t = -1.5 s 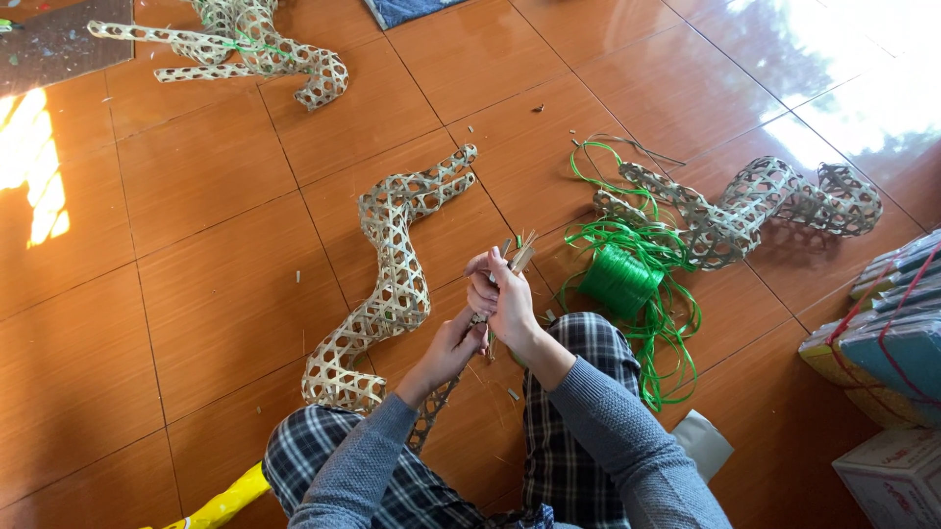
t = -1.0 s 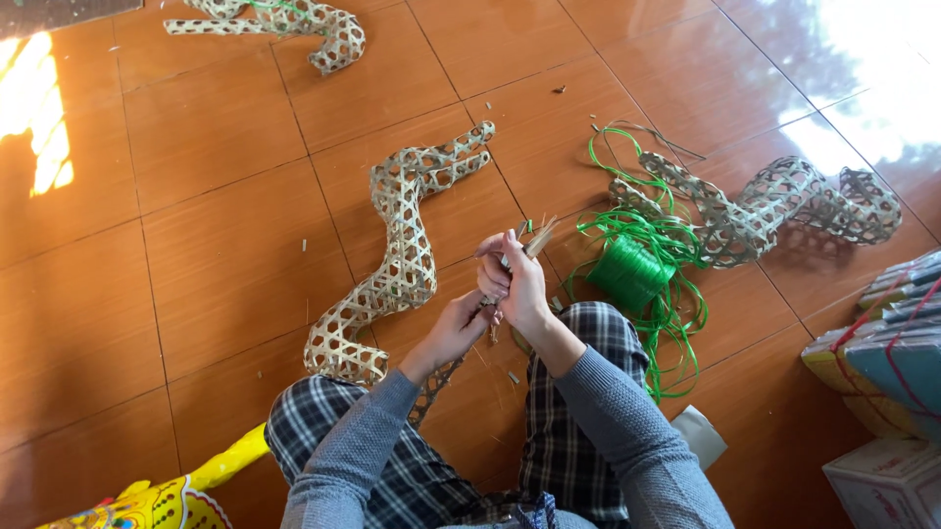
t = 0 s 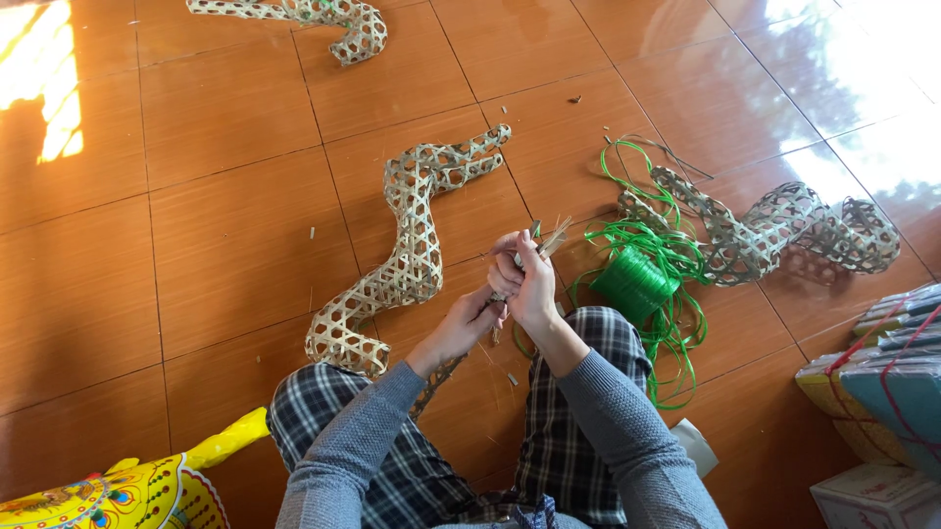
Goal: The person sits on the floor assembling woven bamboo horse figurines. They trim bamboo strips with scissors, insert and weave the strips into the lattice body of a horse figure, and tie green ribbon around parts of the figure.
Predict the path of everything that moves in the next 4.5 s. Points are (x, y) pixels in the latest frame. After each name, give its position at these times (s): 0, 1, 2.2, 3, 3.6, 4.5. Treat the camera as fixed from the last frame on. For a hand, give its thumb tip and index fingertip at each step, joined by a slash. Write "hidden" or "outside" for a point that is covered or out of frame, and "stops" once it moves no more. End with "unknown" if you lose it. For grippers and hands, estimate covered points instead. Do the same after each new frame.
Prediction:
narrow woven bamboo leg piece: (473, 332) (472, 325) (400, 313) (361, 296) (366, 292) (389, 277)
left hand: (499, 307)/(504, 309) (497, 298)/(502, 312) (360, 243)/(382, 259) (362, 251)/(382, 257) (360, 253)/(378, 257) (381, 252)/(395, 263)
right hand: (525, 232)/(492, 248) (515, 234)/(484, 249) (405, 366)/(407, 316) (481, 373)/(483, 363) (478, 358)/(480, 356) (471, 343)/(474, 349)

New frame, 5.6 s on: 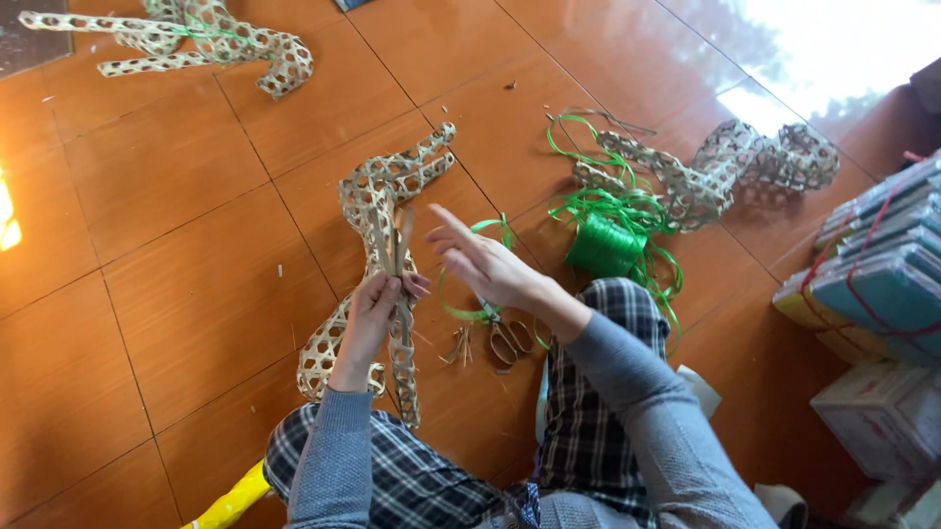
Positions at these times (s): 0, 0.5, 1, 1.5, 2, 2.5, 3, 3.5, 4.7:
narrow woven bamboo leg piece: (398, 320) (432, 319) (399, 319) (406, 312) (440, 322) (427, 318) (443, 286) (354, 321) (334, 306)
short length of green ribbon: (478, 272) (470, 269) (433, 252) (477, 239) (459, 278) (468, 286) (464, 275) (485, 290) (485, 194)
left hand: (398, 276)/(416, 292) (438, 278)/(447, 295) (368, 254)/(386, 271) (399, 261)/(414, 275) (456, 283)/(462, 304) (443, 266)/(448, 291) (456, 278)/(464, 284) (465, 314)/(475, 312) (469, 184)/(475, 181)
right hand: (448, 257)/(433, 208) (438, 268)/(426, 232) (473, 238)/(456, 238) (553, 165)/(545, 165) (450, 273)/(453, 273) (440, 277)/(433, 273) (464, 268)/(461, 267) (498, 281)/(494, 283) (478, 198)/(476, 190)

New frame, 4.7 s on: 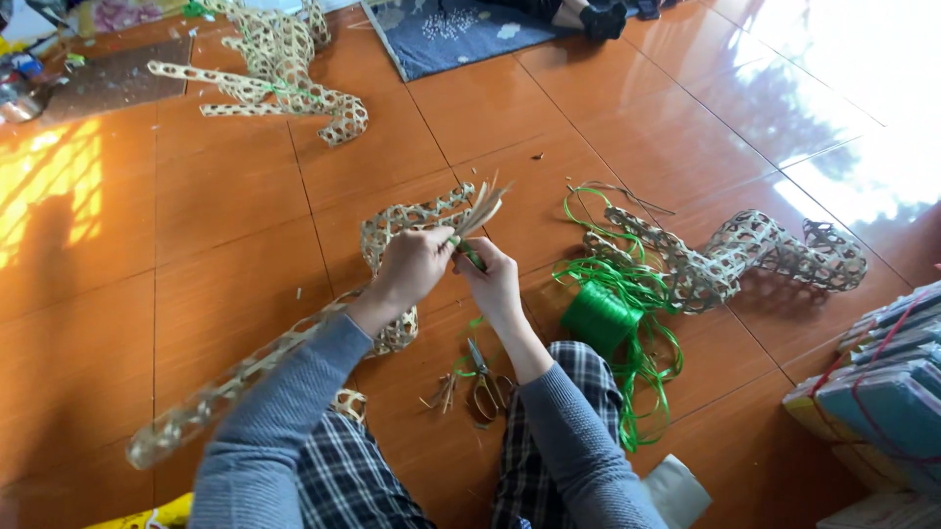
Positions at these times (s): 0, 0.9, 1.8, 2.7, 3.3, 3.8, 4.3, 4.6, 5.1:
narrow woven bamboo leg piece: (306, 334) (384, 398) (370, 395) (392, 411) (399, 408) (391, 406) (384, 401) (394, 392) (391, 390)
short length of green ribbon: (468, 253) (431, 304) (401, 316) (384, 387) (378, 383) (394, 383) (394, 372) (389, 384) (370, 383)
left hand: (449, 243)/(456, 240) (422, 309)/(426, 316) (392, 305)/(377, 327) (410, 326)/(412, 323) (421, 335)/(410, 326) (406, 326)/(400, 315) (407, 317)/(399, 308) (410, 324)/(406, 324) (403, 326)/(389, 335)
right hand: (455, 256)/(454, 248) (437, 326)/(438, 322) (399, 328)/(406, 324) (421, 308)/(409, 298) (422, 337)/(422, 332) (413, 329)/(405, 313) (412, 318)/(405, 306) (409, 318)/(414, 316) (429, 311)/(432, 312)

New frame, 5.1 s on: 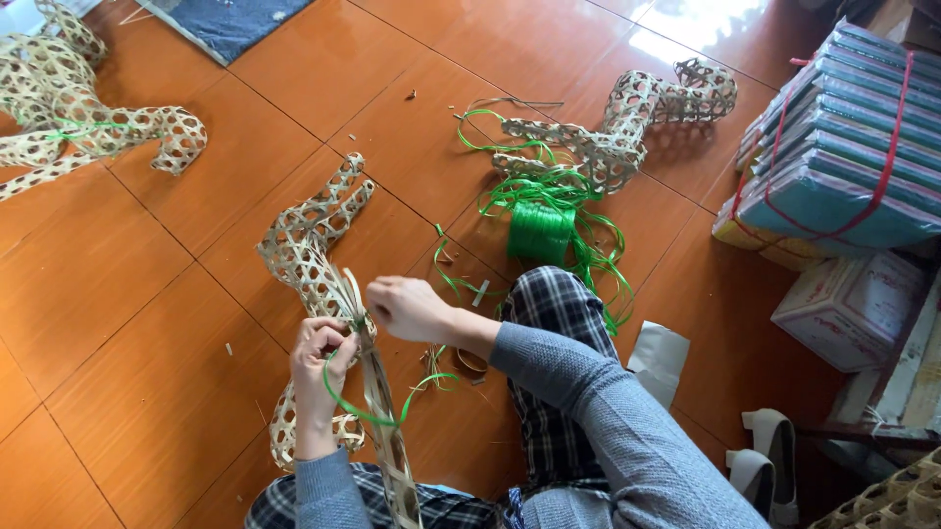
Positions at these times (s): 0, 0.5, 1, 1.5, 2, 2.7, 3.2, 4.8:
narrow woven bamboo leg piece: (378, 404) (380, 408) (377, 407) (378, 407) (382, 407) (379, 402) (369, 416) (346, 456)
brass-handled scissors: (472, 357) (472, 357) (472, 357) (472, 357) (472, 357) (472, 357) (472, 357) (465, 330)
short length of green ribbon: (353, 410) (393, 314) (397, 328) (417, 341) (435, 329) (420, 343) (369, 336) (191, 386)
left hand: (358, 337)/(348, 353) (368, 337)/(362, 330) (357, 332)/(356, 325) (351, 334)/(325, 303) (348, 332)/(342, 323) (356, 327)/(354, 348) (318, 314)/(351, 330) (294, 333)/(325, 333)
right hand: (377, 308)/(381, 308) (365, 334)/(368, 330) (361, 320)/(344, 320) (361, 322)/(360, 324) (356, 319)/(354, 321) (358, 316)/(350, 312) (352, 322)/(336, 295) (449, 324)/(457, 324)

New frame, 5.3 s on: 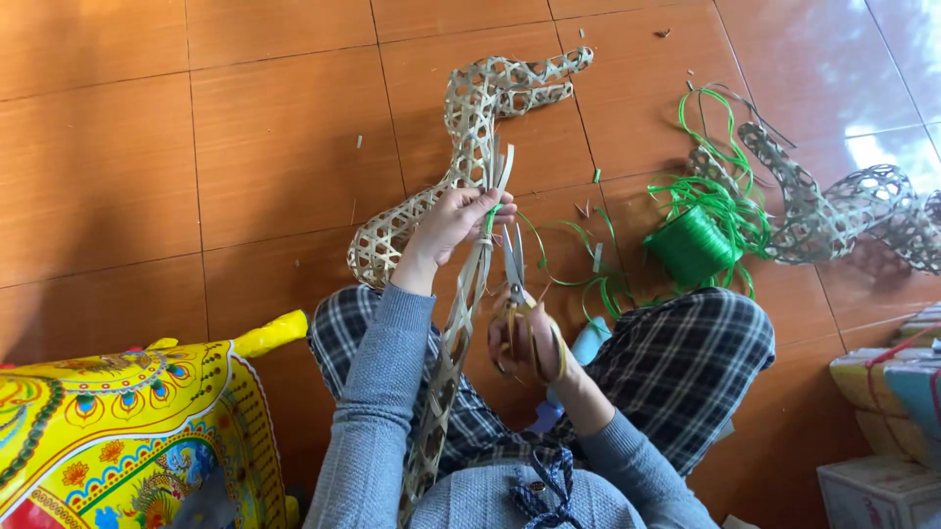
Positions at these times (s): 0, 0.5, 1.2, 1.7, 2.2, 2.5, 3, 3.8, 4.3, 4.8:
narrow woven bamboo leg piece: (457, 331) (472, 340) (484, 325) (485, 325) (461, 323) (537, 249) (727, 127) (740, 120) (721, 142) (729, 125)
brass-handled scissors: (520, 304) (536, 285) (545, 280) (535, 306) stops
short length of green ribbon: (529, 235) (567, 256) (559, 228) (542, 232) (542, 232) (542, 232) (554, 208) (520, 210) (559, 170) (597, 218)
left hand: (499, 188)/(511, 200) (536, 220)/(525, 229) (536, 227)/(523, 244) (537, 224)/(534, 221) (513, 181)/(515, 184) (459, 144)/(473, 139) (480, 206)/(486, 210) (486, 240)/(489, 237) (474, 250)/(479, 255) (466, 234)/(466, 235)
right hand: (551, 287)/(490, 313) (572, 271)/(514, 274) (575, 258)/(521, 265) (523, 291)/(530, 301) (456, 284)/(466, 260) (558, 208)/(558, 198) (717, 117)/(723, 108) (783, 99)/(769, 104) (764, 92)/(747, 105) (744, 99)/(724, 111)

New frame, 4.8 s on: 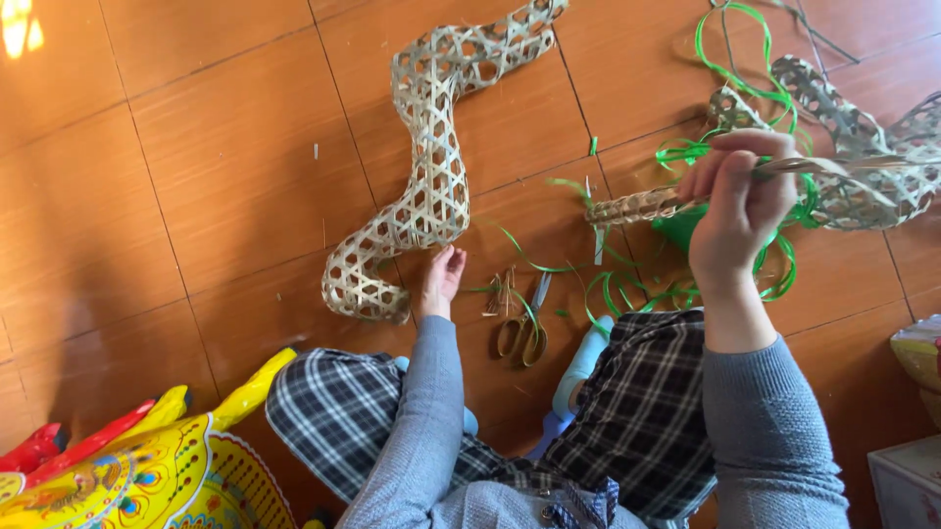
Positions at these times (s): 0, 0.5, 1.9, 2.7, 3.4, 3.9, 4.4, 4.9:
narrow woven bamboo leg piece: (728, 181) (696, 216) (500, 291) (538, 298) (536, 283) (534, 308) (538, 272) (542, 293)
woven bamboo horse body: (435, 165) (429, 168) (329, 159) (407, 210) (451, 167) (435, 178) (443, 169) (419, 192)
left hand: (453, 248)/(453, 248) (439, 218)/(441, 224) (366, 245)/(275, 213) (377, 288)/(323, 246) (435, 241)/(446, 239) (419, 240)/(430, 244) (457, 239)/(436, 230) (442, 257)/(405, 224)
right hand: (746, 151)/(723, 151) (710, 176)/(686, 171) (447, 264)/(452, 257) (465, 262)/(473, 288) (480, 241)/(483, 258) (485, 246)/(476, 252) (492, 240)/(514, 227) (498, 277)/(513, 257)

